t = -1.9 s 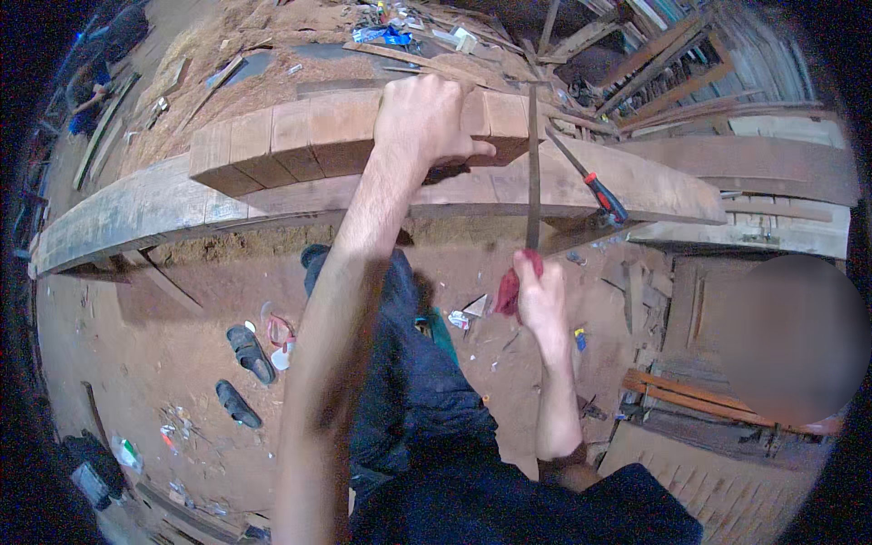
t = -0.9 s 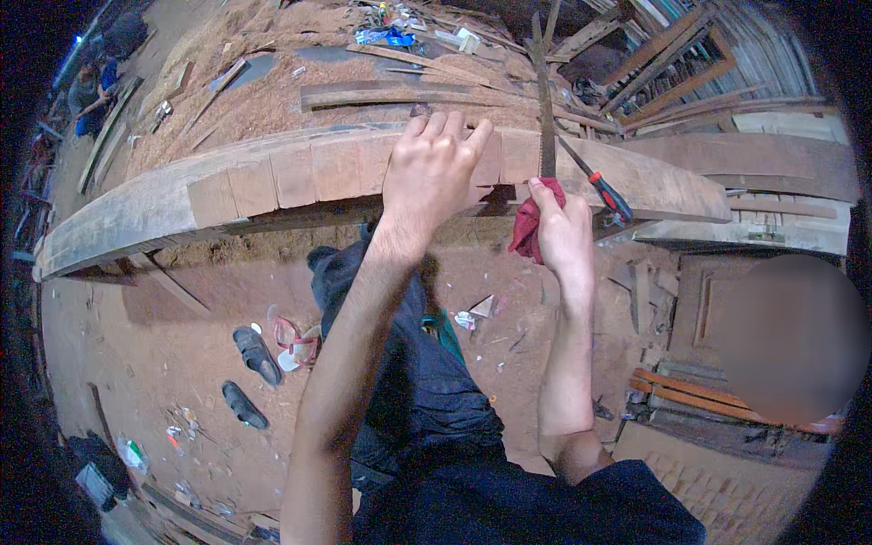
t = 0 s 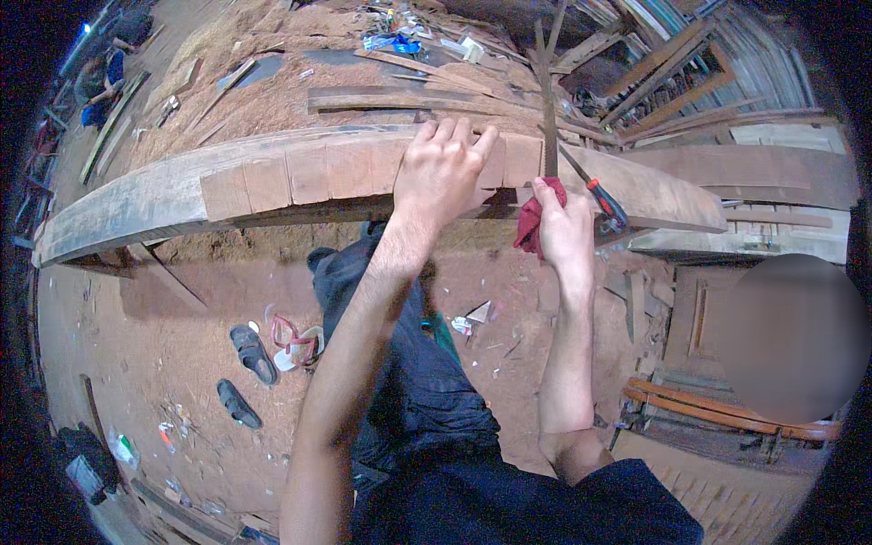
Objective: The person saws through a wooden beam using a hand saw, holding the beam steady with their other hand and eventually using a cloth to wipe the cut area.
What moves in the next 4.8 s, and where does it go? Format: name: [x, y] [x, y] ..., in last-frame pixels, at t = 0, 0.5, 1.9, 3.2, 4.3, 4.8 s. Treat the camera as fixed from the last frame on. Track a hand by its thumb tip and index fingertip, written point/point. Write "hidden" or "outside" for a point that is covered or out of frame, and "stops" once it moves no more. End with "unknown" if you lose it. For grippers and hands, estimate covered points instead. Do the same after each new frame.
short wooden beam with cut lines: [371, 168] [367, 140] [362, 144] [368, 162] [369, 151] [368, 151]
saw blade with red cloth-wrapped handle: [550, 144] [543, 233] [540, 166] [545, 162] [542, 174] [547, 175]
left hand: [480, 181]/[484, 132] [496, 163]/[477, 103] [488, 161]/[470, 103] [480, 179]/[484, 123] [480, 173]/[482, 119] [483, 172]/[483, 115]
right hand: [538, 180]/[531, 206] [528, 285]/[519, 311] [530, 209]/[521, 238] [532, 197]/[529, 219] [524, 215]/[522, 235] [528, 220]/[522, 245]

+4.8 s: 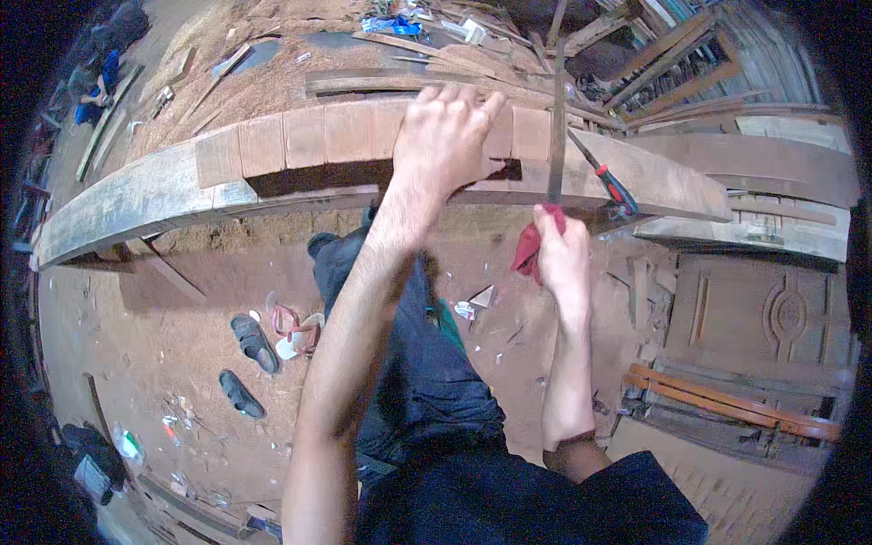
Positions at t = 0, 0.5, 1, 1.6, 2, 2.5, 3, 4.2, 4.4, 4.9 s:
saw blade with red cloth-wrapped handle: [557, 161] [557, 175] [554, 190] [554, 180] [559, 173] [555, 182] [556, 155] [564, 175] [560, 149] [561, 132]
left hand: [491, 157]/[492, 98] [494, 152]/[491, 93] [497, 153]/[494, 93] [495, 154]/[489, 92] [501, 148]/[494, 86] [496, 147]/[487, 90] [495, 152]/[491, 92] [494, 131]/[475, 84] [494, 133]/[474, 84] [501, 134]/[479, 87]
right hand: [538, 207]/[530, 233] [542, 216]/[532, 245] [540, 235]/[529, 260] [536, 226]/[526, 254] [544, 220]/[537, 246] [538, 226]/[527, 258] [539, 198]/[535, 230] [555, 211]/[550, 240] [554, 185]/[553, 217] [558, 173]/[561, 181]

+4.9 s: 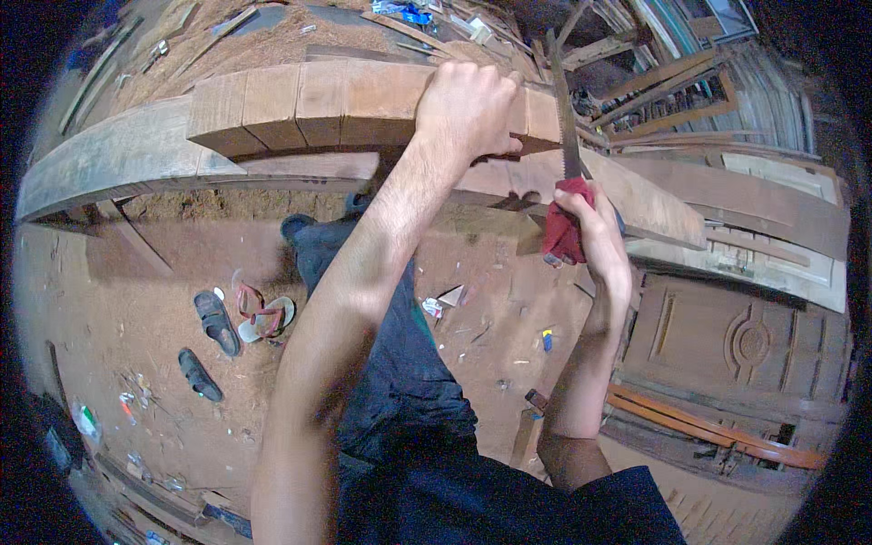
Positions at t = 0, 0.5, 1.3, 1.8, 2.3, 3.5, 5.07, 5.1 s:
saw blade with red cloth-wrapped handle: [570, 147] [578, 140] [569, 124] [564, 116] stops
left hand: [510, 140]/[497, 89] [510, 143]/[497, 88] [507, 136]/[491, 78] [509, 135]/[486, 78] [508, 131]/[479, 87] [511, 136]/[480, 81] stops
right hand: [562, 187]/[560, 194] [580, 195]/[585, 179] [549, 166]/[567, 159] [557, 155]/[572, 153] [556, 156]/[571, 154] [543, 172]/[561, 169] [545, 165]/[561, 161] [547, 164]/[563, 161]

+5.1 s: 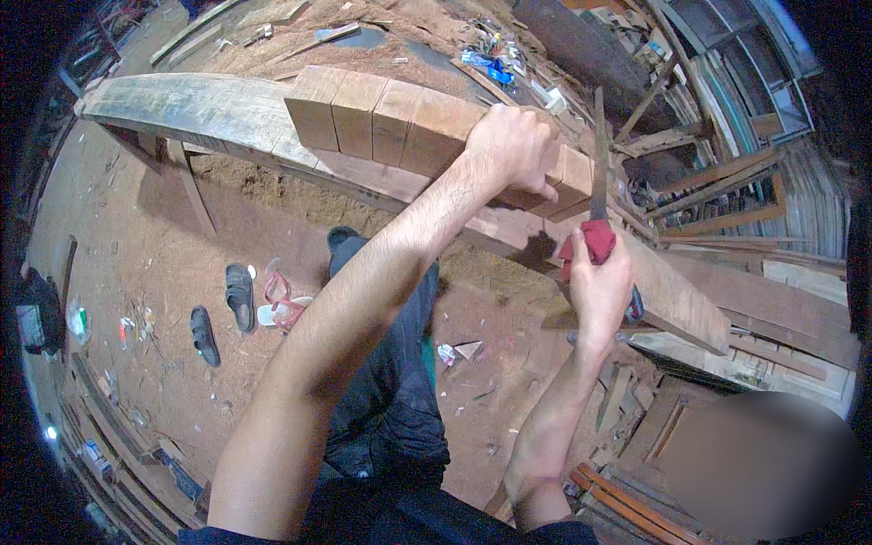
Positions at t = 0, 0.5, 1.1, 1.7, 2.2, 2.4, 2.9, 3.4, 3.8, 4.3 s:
right hand: [578, 233]/[595, 234] [583, 235]/[617, 200] [595, 226]/[598, 235] [590, 227]/[594, 239] [593, 234]/[592, 246] [594, 216]/[589, 231] [594, 219]/[595, 237] [595, 228]/[595, 247] [585, 228]/[587, 248] [587, 213]/[590, 234]

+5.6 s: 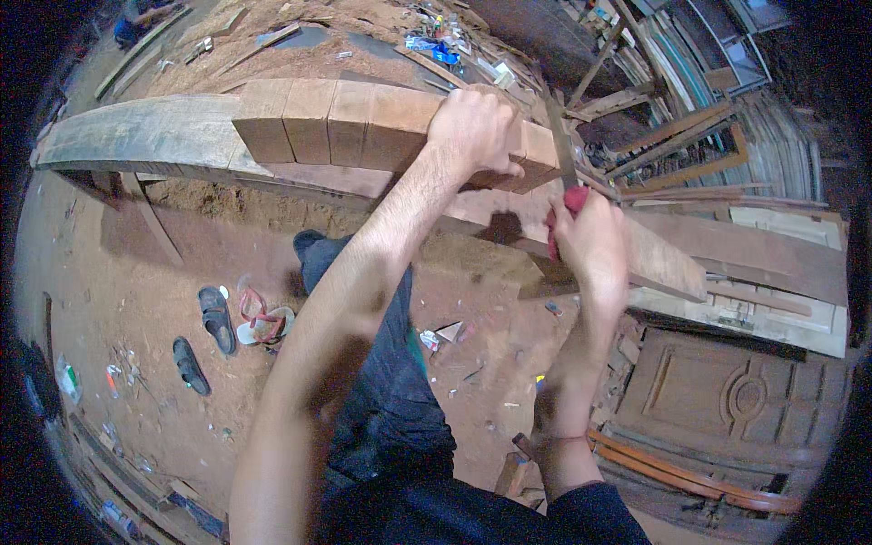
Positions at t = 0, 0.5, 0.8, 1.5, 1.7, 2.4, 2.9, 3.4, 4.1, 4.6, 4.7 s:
right hand: [554, 202]/[560, 215] [551, 211]/[565, 222] [553, 210]/[563, 222] [555, 195]/[560, 210] [555, 213]/[561, 222] [551, 207]/[552, 217] [545, 199]/[554, 219] [550, 204]/[558, 222] [551, 196]/[568, 205] [547, 233]/[582, 199] [541, 234]/[580, 197]

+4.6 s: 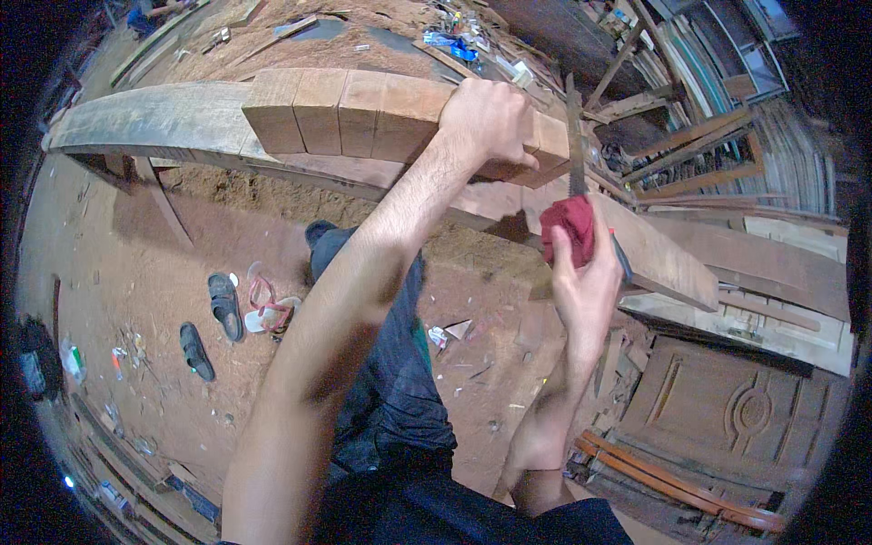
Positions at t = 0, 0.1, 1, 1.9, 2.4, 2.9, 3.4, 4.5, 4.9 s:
saw blade with red cloth-wrapped handle: [576, 169] [574, 171] [576, 165] [576, 149] [578, 154] [577, 170] [566, 144] stops
left hand: [532, 169]/[499, 121] [531, 169]/[498, 122] [527, 167]/[496, 118] [527, 169]/[501, 121] [531, 169]/[518, 113] [522, 169]/[512, 109] [517, 163]/[505, 104] [520, 167]/[509, 108] [518, 164]/[498, 107]
right hand: [556, 230]/[592, 197] [550, 230]/[590, 194] [569, 220]/[589, 206] [564, 201]/[585, 183] [566, 208]/[587, 188] [563, 230]/[587, 208] [552, 203]/[571, 186] [543, 197]/[569, 175] [552, 203]/[576, 180]

